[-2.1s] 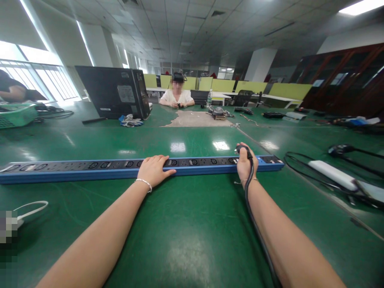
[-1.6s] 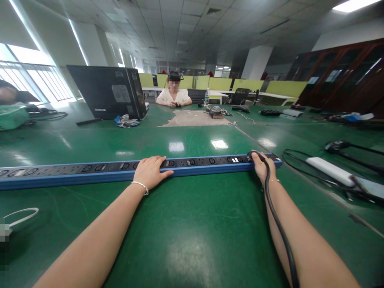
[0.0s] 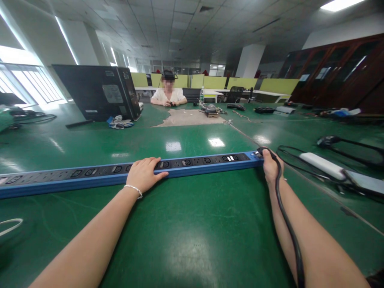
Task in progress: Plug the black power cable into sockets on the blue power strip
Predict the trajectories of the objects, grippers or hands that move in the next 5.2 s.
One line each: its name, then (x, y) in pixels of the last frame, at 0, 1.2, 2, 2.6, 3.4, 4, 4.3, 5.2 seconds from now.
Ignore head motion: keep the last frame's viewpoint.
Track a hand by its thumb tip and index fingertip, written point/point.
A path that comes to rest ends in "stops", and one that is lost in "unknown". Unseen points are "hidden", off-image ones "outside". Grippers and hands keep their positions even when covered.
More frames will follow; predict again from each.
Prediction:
black power cable with plug: (283, 210) hidden (278, 203) (268, 204) (264, 205) (266, 206) (265, 207) (270, 205)

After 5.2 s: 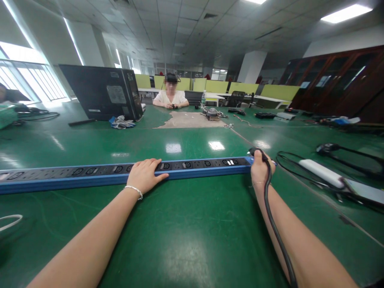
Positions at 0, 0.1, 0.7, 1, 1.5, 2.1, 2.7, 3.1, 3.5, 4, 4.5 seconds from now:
black power cable with plug: (268, 210) (254, 211) (237, 210) (232, 211) (231, 215) (233, 218) (219, 216) (200, 214) (187, 216) (197, 214) (187, 215)
right hand: (255, 154)/(251, 151) (235, 154)/(232, 153) (219, 158)/(217, 157) (217, 160)/(218, 158) (217, 162)/(219, 158) (217, 162)/(218, 158) (196, 161)/(195, 159) (177, 162)/(177, 160) (173, 159)/(176, 158) (182, 158)/(180, 163) (173, 159)/(176, 162)

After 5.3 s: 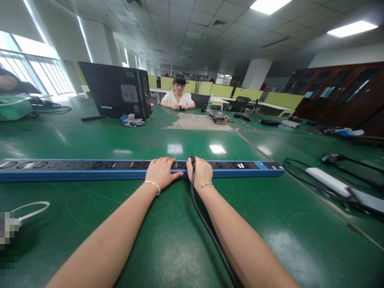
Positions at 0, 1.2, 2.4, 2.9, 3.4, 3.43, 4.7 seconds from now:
black power cable with plug: (199, 214) (196, 218) (193, 213) (194, 208) (139, 215) (139, 215) (149, 223)
left hand: (181, 173)/(175, 161) (188, 168)/(193, 162) (191, 165)/(192, 162) (192, 148)/(187, 142) (156, 161)/(152, 156) (156, 161)/(153, 156) (160, 167)/(158, 162)
right hand: (190, 158)/(191, 164) (193, 172)/(192, 160) (196, 170)/(194, 160) (197, 174)/(192, 161) stops

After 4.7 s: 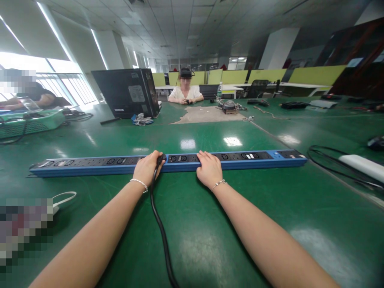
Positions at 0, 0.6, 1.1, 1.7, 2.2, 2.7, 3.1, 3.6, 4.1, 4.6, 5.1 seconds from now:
black power cable with plug: (155, 213) (155, 212) (126, 212) (119, 216) (121, 218) (122, 218) (122, 218) (122, 217) (144, 213) (150, 213) (154, 215)
left hand: (163, 161)/(162, 157) (164, 161)/(161, 156) (126, 150)/(121, 147) (129, 158)/(127, 153) (130, 160)/(126, 155) (129, 163)/(126, 157) (131, 164)/(127, 157) (129, 160)/(124, 155) (158, 158)/(157, 151) (161, 159)/(161, 152) (163, 161)/(163, 155)

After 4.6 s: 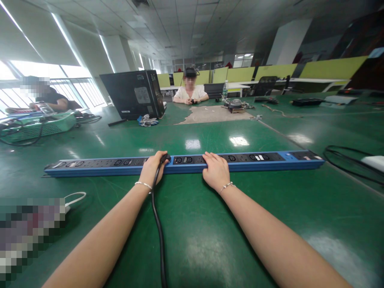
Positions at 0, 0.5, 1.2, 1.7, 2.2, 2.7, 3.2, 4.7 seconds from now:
black power cable with plug: (156, 214) (159, 217) (159, 216) (154, 213) (187, 213) (194, 214) (194, 215) (207, 221)
left hand: (167, 160)/(166, 153) (168, 163)/(168, 156) (168, 163)/(167, 157) (165, 156)/(163, 148) (197, 157)/(196, 151) (199, 158)/(199, 153) (200, 157)/(200, 154) (197, 166)/(195, 155)
right hand: (207, 168)/(203, 156) (207, 168)/(202, 156) (207, 168)/(202, 155) (208, 167)/(203, 153) (210, 164)/(205, 154) (210, 165)/(204, 154) (210, 165)/(204, 154) (198, 164)/(196, 157)

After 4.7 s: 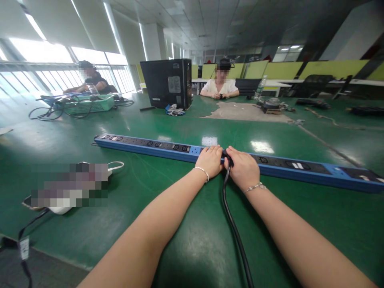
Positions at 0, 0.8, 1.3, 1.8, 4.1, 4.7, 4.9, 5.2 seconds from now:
black power cable with plug: (228, 214) (224, 209) (224, 210) (252, 207) (291, 226) (293, 229) (325, 234) (349, 254)
right hand: (226, 159)/(225, 151) (224, 154)/(226, 149) (224, 154)/(226, 149) (258, 132)/(264, 127) (274, 156)/(282, 167) (274, 157)/(283, 168) (300, 137)/(307, 152) (332, 144)/(329, 158)

